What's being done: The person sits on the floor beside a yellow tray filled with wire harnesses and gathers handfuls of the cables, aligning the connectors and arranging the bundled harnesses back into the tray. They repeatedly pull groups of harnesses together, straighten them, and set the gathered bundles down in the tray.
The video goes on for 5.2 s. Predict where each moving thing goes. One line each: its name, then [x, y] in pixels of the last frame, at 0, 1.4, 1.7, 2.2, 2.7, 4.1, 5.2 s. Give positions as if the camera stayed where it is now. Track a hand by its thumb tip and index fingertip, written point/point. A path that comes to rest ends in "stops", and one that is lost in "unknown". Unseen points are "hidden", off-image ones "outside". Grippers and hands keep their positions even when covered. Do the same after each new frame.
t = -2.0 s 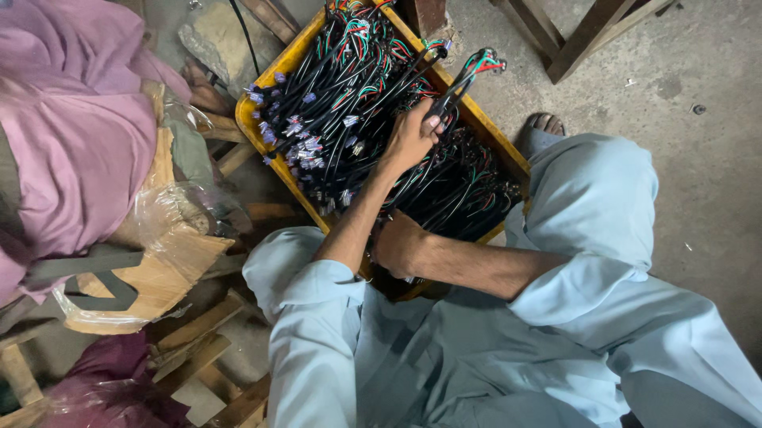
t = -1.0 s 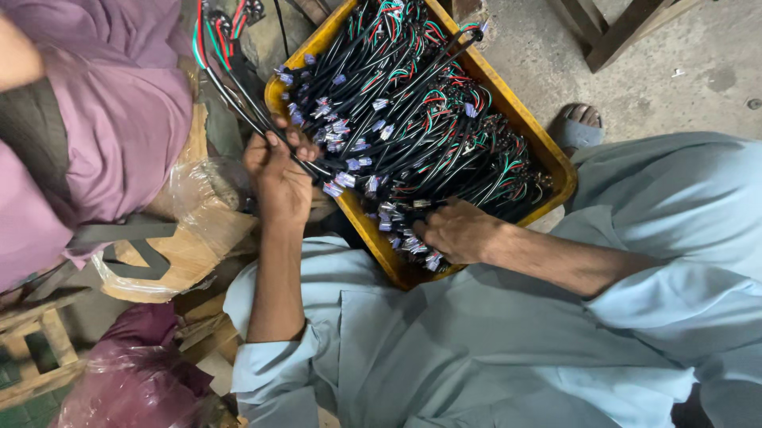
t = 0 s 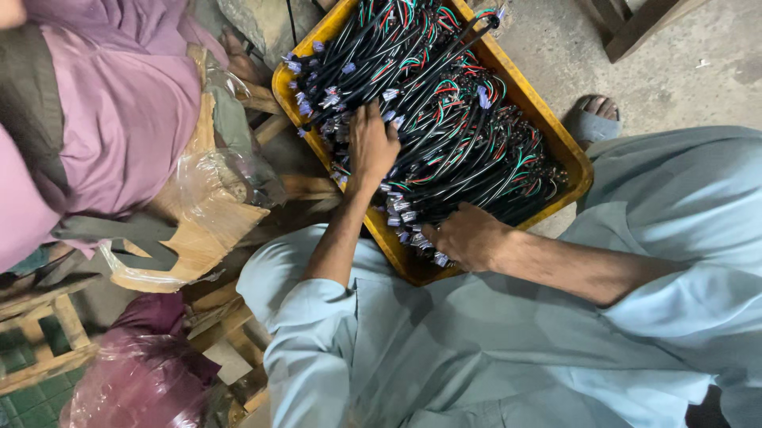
bundle of black wire harnesses: hidden hidden hidden hidden hidden [469, 123] [499, 55]
left hand: [392, 121]/[377, 98] [379, 112]/[371, 109] [420, 140]/[417, 134] [378, 176]/[355, 164] [356, 168]/[349, 158] [370, 63]/[383, 54] [403, 69]/[413, 83]
right hand: [461, 258]/[433, 228] [458, 251]/[432, 226] [463, 254]/[431, 225] [447, 199]/[445, 184] [457, 198]/[450, 170] [466, 85]/[461, 101] [478, 68]/[477, 64]

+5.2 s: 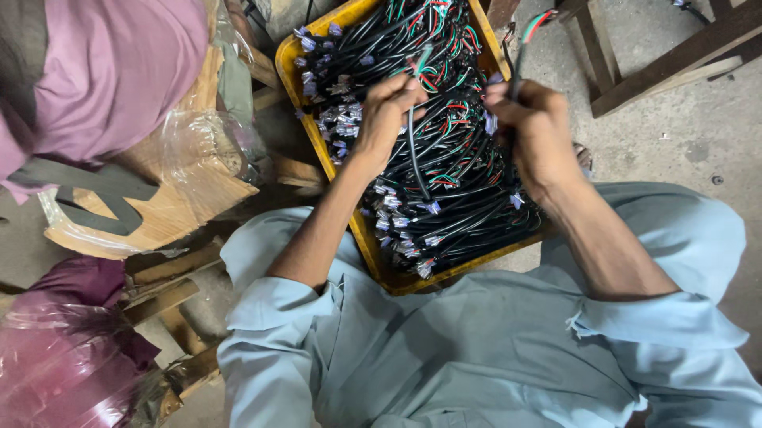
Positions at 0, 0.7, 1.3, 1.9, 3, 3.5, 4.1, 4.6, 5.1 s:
single black wire harness: [508, 53] [508, 53] [508, 53] [508, 53] [508, 53] [508, 53] [508, 53] outside outside
bundle of black wire harnesses: [514, 95] [463, 115] [485, 79] [452, 105] [381, 101] [370, 63] [407, 36] [423, 47] [447, 73]
left hand: [415, 82]/[422, 98] [410, 104]/[407, 78] [464, 133]/[458, 84] [474, 133]/[485, 113] [435, 104]/[447, 111] [413, 106]/[412, 106] [413, 104]/[411, 94] [407, 82]/[417, 108] [449, 104]/[461, 114]
right hand: [493, 102]/[491, 97] [461, 110]/[461, 143] [493, 93]/[492, 122] [489, 106]/[486, 136] unknown

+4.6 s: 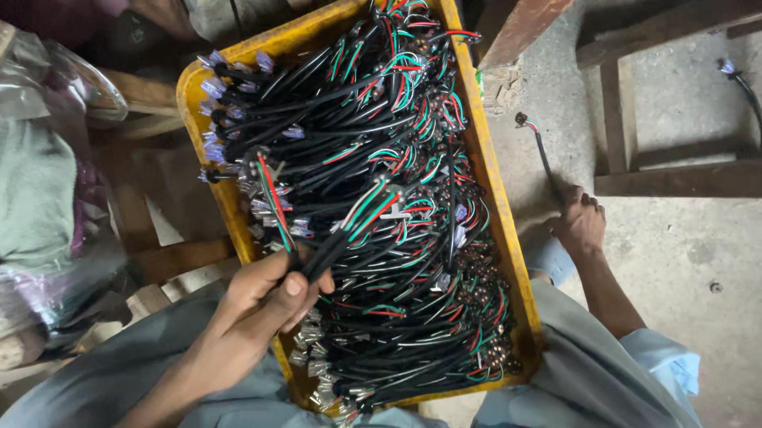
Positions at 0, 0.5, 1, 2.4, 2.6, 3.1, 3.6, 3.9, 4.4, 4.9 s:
single black wire harness: [548, 169] [674, 162] [338, 262] hidden hidden hidden hidden hidden hidden hidden
bundle of black wire harnesses: [321, 256] outside outside outside outside outside [339, 379] [344, 379] [328, 415] hidden
left hand: [302, 280]/[328, 292] [363, 332]/[386, 333] [294, 307]/[322, 316] [327, 335]/[329, 326] [333, 352]/[342, 331] [370, 313]/[358, 279] [402, 356]/[386, 311] [374, 338]/[382, 329] [325, 210]/[315, 184] [336, 161]/[319, 129]
right hand: [552, 219]/[569, 190] [700, 349]/[707, 292] outside [422, 300]/[455, 285] [451, 310]/[446, 264] [499, 263]/[502, 253] [472, 289]/[494, 268] [453, 289]/[479, 272] [449, 307]/[476, 284] [417, 307]/[444, 278]

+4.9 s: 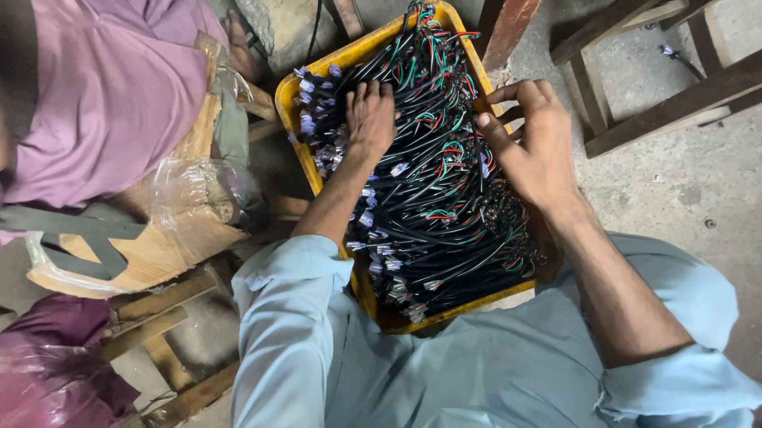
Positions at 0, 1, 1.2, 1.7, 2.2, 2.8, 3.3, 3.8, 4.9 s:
bundle of black wire harnesses: [383, 101] [386, 128] [372, 123] [357, 99] [354, 133] [320, 126] [389, 152] [412, 150] [404, 168]
left hand: [398, 114]/[387, 91] [395, 120]/[380, 125] [387, 110]/[383, 121] [362, 105]/[347, 79] [357, 140]/[356, 134] [318, 150]/[339, 148] [398, 143]/[409, 144] [416, 151]/[418, 145] [376, 139]/[387, 156]
right hand: [484, 119]/[496, 102] [507, 129]/[522, 108] [502, 132]/[516, 111] [489, 136]/[503, 113] [471, 152]/[491, 120] [423, 175]/[458, 83] [454, 125]/[447, 139] [418, 183]/[427, 161] [453, 132]/[449, 156]

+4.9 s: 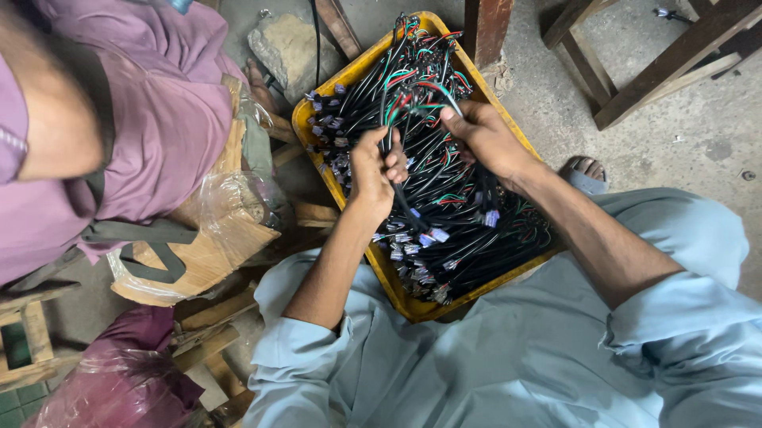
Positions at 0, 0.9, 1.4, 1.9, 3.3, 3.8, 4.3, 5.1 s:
bundle of black wire harnesses: [411, 149] [424, 145] [420, 132] [430, 134] [430, 124] [474, 242] [473, 238] [475, 250]
left hand: [382, 127]/[394, 141] [410, 130]/[406, 132] [401, 120]/[410, 124] [414, 124]/[427, 120] [443, 132]/[440, 120] [483, 240]/[470, 227] [495, 253]/[467, 231] [425, 156]/[417, 146]
right hand: [448, 107]/[449, 131] [427, 140]/[435, 133] [427, 128]/[433, 134] [419, 147]/[433, 115] [500, 70]/[488, 80] [552, 58]/[558, 50] [520, 59]/[527, 58] [503, 69]/[514, 63]

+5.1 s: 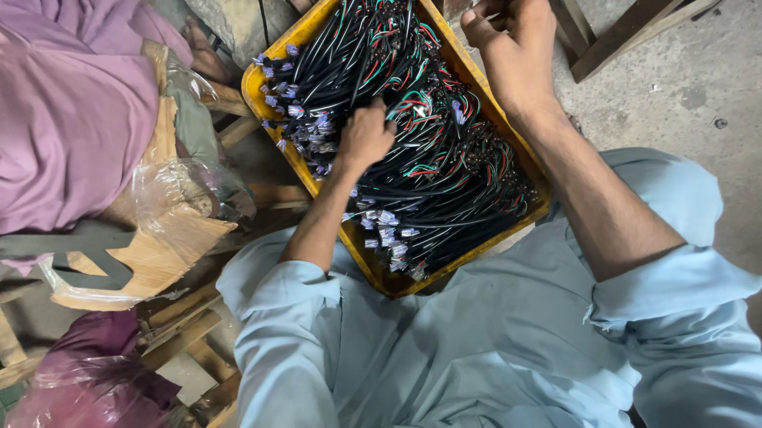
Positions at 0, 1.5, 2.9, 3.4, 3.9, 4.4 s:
bundle of black wire harnesses: [369, 125] [353, 133] [330, 98] [359, 118] [379, 106] [345, 109]
left hand: [392, 122]/[382, 112] [368, 141]/[351, 122] [334, 101]/[340, 118] [359, 129]/[359, 124] [383, 110]/[381, 107] [345, 114]/[341, 109]
right hand: [469, 16]/[480, 9] [459, 45]/[467, 23] [446, 51]/[454, 34] [442, 56]/[448, 42] [436, 61]/[442, 39] [441, 71]/[445, 51]

